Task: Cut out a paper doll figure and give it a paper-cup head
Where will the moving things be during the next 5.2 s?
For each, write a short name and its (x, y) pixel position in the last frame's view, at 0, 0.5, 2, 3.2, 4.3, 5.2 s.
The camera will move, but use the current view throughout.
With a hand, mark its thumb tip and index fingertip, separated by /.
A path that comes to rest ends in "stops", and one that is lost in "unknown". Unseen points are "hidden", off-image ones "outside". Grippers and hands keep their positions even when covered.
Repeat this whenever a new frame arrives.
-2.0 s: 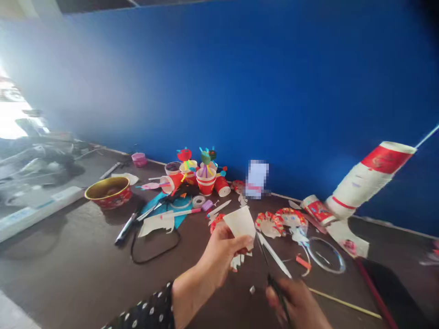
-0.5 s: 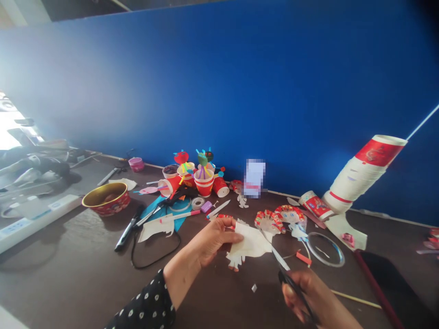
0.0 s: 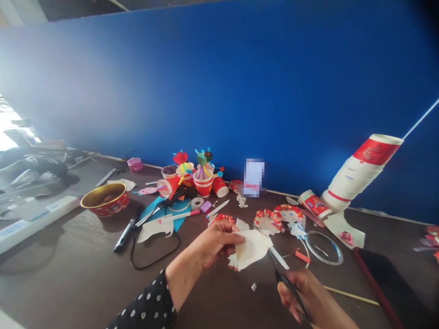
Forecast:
white paper piece: (252, 248) (255, 233) (272, 245) (244, 215) (242, 219) (241, 225)
black-handled scissors: (279, 272) (286, 255) (302, 252) (275, 264) (273, 267) (269, 273)
left hand: (246, 239)/(237, 239) (251, 237)/(241, 238) (265, 261)/(262, 257) (239, 226)/(235, 232) (234, 231)/(230, 231) (249, 237)/(247, 235)
right hand: (276, 283)/(285, 301) (276, 261)/(279, 282) (282, 260)/(287, 273) (268, 274)/(272, 297) (266, 282)/(277, 298) (262, 288)/(274, 304)

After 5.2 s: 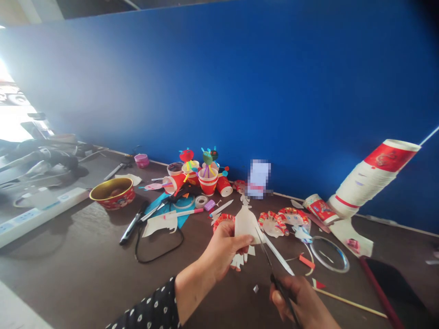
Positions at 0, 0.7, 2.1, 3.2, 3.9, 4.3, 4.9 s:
white paper piece: (246, 226) (245, 226) (249, 231) (249, 231) (246, 236) stops
left hand: (254, 238)/(252, 236) (253, 238)/(251, 235) (258, 245)/(253, 246) (258, 243)/(255, 240) (250, 227)/(248, 229) stops
right hand: (265, 290)/(277, 308) (267, 286)/(278, 306) (263, 287)/(276, 310) (266, 285)/(283, 307) (264, 289)/(286, 312) (264, 293)/(284, 315) (264, 294)/(282, 314)

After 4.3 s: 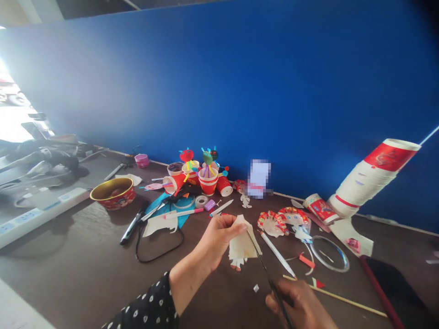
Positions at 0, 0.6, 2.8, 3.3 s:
white paper piece: (244, 239) (246, 238) (271, 256) (270, 256)
black-handled scissors: (270, 281) (270, 280) (282, 286) (281, 285)
left hand: (249, 224)/(246, 231) (247, 225)/(246, 229) (260, 243)/(250, 244) (259, 242)/(248, 242)
right hand: (264, 292)/(284, 314) (264, 293)/(281, 313) (277, 290)/(277, 312) (278, 290)/(279, 312)

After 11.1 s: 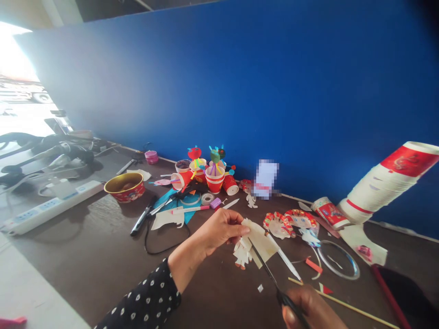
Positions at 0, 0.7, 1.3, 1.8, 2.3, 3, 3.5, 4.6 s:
white paper piece: (259, 242) (252, 217) (255, 224) (256, 226) (258, 229) (260, 227) (260, 228) (265, 233)
left hand: (252, 229)/(245, 234) (257, 230)/(256, 227) (264, 239)/(261, 238) (265, 242)/(264, 241) (269, 247)/(267, 245) (267, 245)/(266, 244) (268, 247)/(267, 243) (273, 253)/(271, 254)

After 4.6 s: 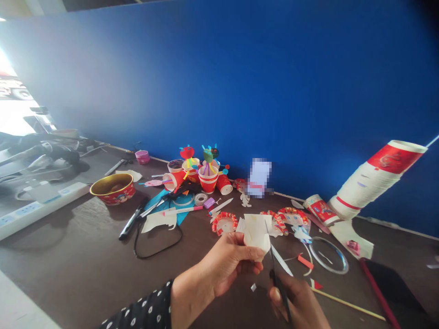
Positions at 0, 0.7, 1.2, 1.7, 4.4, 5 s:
white paper piece: (257, 233) (254, 241) (250, 246) (252, 247) (260, 245) (259, 243)
left hand: (265, 252)/(263, 253) (254, 231)/(249, 236) (252, 238)/(246, 238) (253, 236)/(250, 240) (261, 243)/(259, 246) (260, 243)/(259, 248)

